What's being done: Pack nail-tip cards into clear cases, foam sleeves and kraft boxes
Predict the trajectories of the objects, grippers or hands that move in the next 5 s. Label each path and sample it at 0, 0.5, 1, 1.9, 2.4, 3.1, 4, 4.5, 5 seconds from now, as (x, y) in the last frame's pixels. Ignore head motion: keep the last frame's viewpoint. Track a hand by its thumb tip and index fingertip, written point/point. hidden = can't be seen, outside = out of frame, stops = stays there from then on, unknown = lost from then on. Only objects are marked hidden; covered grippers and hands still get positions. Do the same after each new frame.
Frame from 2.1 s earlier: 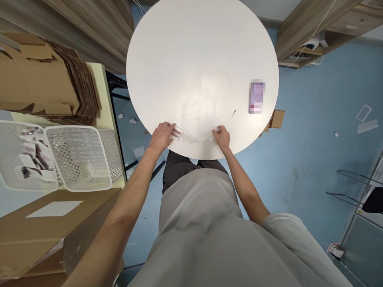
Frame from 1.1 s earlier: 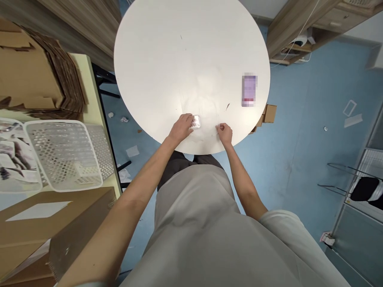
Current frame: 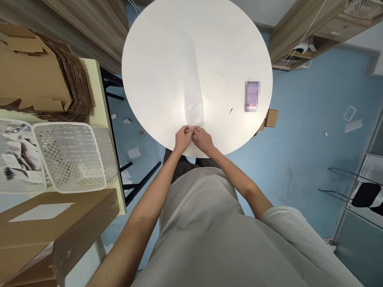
left hand: (190, 127)/(191, 127) (190, 126)/(190, 128) (190, 128)/(190, 121) (195, 136)/(196, 120) (193, 124)/(193, 121) (188, 116)/(189, 122) (194, 126)/(198, 113) (194, 114)/(191, 118) (197, 110)/(196, 99)
right hand: (192, 134)/(189, 134) (201, 121)/(199, 118) (196, 134)/(193, 127) (199, 126)/(197, 121) (201, 122)/(199, 120) (198, 113)/(199, 111) (197, 125)/(197, 114) (199, 112)/(199, 113) (196, 103)/(196, 98)

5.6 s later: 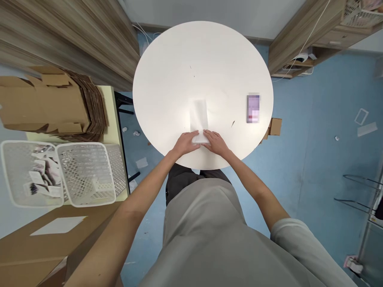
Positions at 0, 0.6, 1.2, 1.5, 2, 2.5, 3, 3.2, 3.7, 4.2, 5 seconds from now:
white foam sleeve: (199, 124) (198, 120) (198, 123) (198, 135) (198, 129) (196, 131) (184, 125) (161, 109) (153, 103) (155, 107) (155, 107)
left hand: (199, 144)/(200, 133) (197, 131)/(194, 136) (197, 137)/(200, 124) (199, 148)/(199, 136) (195, 132)/(193, 137) (195, 138)/(187, 136) (177, 130)/(177, 126) (156, 115)/(155, 112) (139, 108)/(137, 102) (95, 114)/(88, 112) (77, 116)/(87, 116)
right hand: (202, 143)/(201, 133) (203, 129)/(206, 131) (201, 135)/(199, 126) (203, 148)/(201, 139) (202, 126)/(203, 126) (202, 125)/(196, 122) (188, 127)/(189, 125) (167, 110)/(168, 109) (155, 107)/(157, 102) (96, 119)/(97, 109) (101, 130)/(99, 124)

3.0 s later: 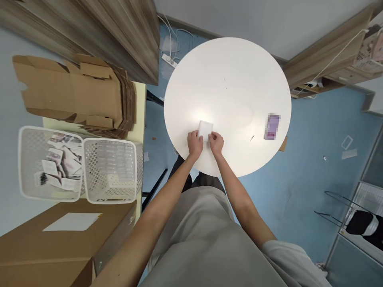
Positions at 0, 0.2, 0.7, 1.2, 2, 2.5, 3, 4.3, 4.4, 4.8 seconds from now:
white foam sleeve: (205, 131) (187, 112) (184, 108) (185, 111) stops
kraft mailer box: (71, 92) (71, 92) (71, 92) (76, 97) (76, 95) (20, 47) (221, 100) (223, 131) stops
left hand: (200, 136)/(200, 132) (183, 119)/(182, 115) (173, 111)/(170, 104) (128, 111)/(119, 107) (111, 110)/(118, 111) (31, 87)/(53, 87) (209, 130)/(215, 124) (206, 156)/(208, 145) (206, 157)/(207, 143) (207, 151)/(206, 138)
right hand: (210, 134)/(210, 132) (194, 115)/(193, 114) (188, 112)/(189, 107) (133, 117)/(133, 107) (131, 127)/(128, 120) (125, 122)/(123, 109) (244, 133)/(246, 120) (233, 153)/(235, 142) (233, 152)/(235, 141) (229, 130)/(237, 121)

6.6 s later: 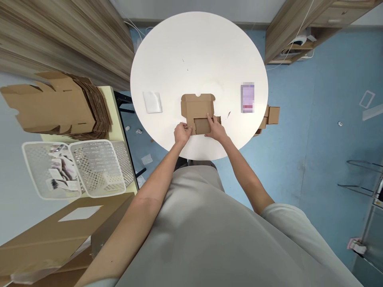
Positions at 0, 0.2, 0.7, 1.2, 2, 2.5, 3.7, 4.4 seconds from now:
white foam sleeve: (152, 102) (152, 102) (152, 102) (152, 102) (152, 102) (152, 102) (172, 126) (200, 128)
left hand: (190, 128)/(188, 125) (190, 127)/(188, 126) (189, 131)/(189, 129) (190, 131)/(189, 127) (192, 129)/(189, 126) (193, 130)/(190, 127) (172, 130)/(165, 123) (197, 130)/(196, 129)
right hand: (204, 136)/(206, 112) (203, 137)/(207, 112) (201, 137)/(207, 113) (207, 128)/(215, 112) (212, 125)/(213, 126) (215, 127)/(213, 129) (214, 142)/(215, 144) (205, 126)/(206, 128)

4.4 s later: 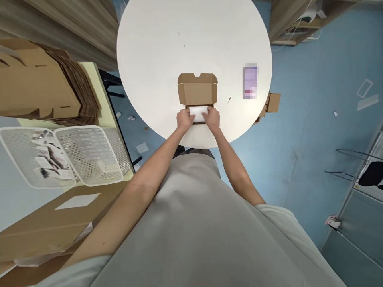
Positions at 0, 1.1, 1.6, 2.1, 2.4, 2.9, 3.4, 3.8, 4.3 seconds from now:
kraft mailer box: (198, 103) (199, 103) (201, 105) (201, 119) (201, 123) (200, 124) (200, 124) (200, 122) (202, 126)
left hand: (195, 117)/(194, 116) (183, 95)/(177, 87) (191, 98)/(181, 85) (187, 126)/(188, 115) (186, 134)/(189, 130) (187, 136)/(190, 130) (186, 131)/(188, 126) (186, 131)/(188, 125) (187, 123)/(187, 125)
right hand: (204, 113)/(205, 114) (212, 90)/(214, 93) (211, 97)/(215, 89) (210, 128)/(212, 114) (210, 136)/(211, 126) (207, 137)/(209, 132) (211, 133)/(207, 134) (212, 134)/(212, 126) unknown

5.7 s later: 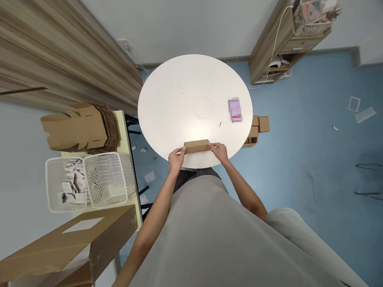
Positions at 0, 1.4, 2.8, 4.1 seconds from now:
kraft mailer box: (197, 147) (274, 139) (256, 121) (260, 121)
left hand: (185, 147)/(185, 149) (262, 145)/(262, 141) (249, 125)/(248, 123) (254, 128)/(253, 127)
right hand: (209, 142)/(209, 148) (285, 145)/(280, 146) (263, 123)/(262, 123) (266, 128)/(265, 127)

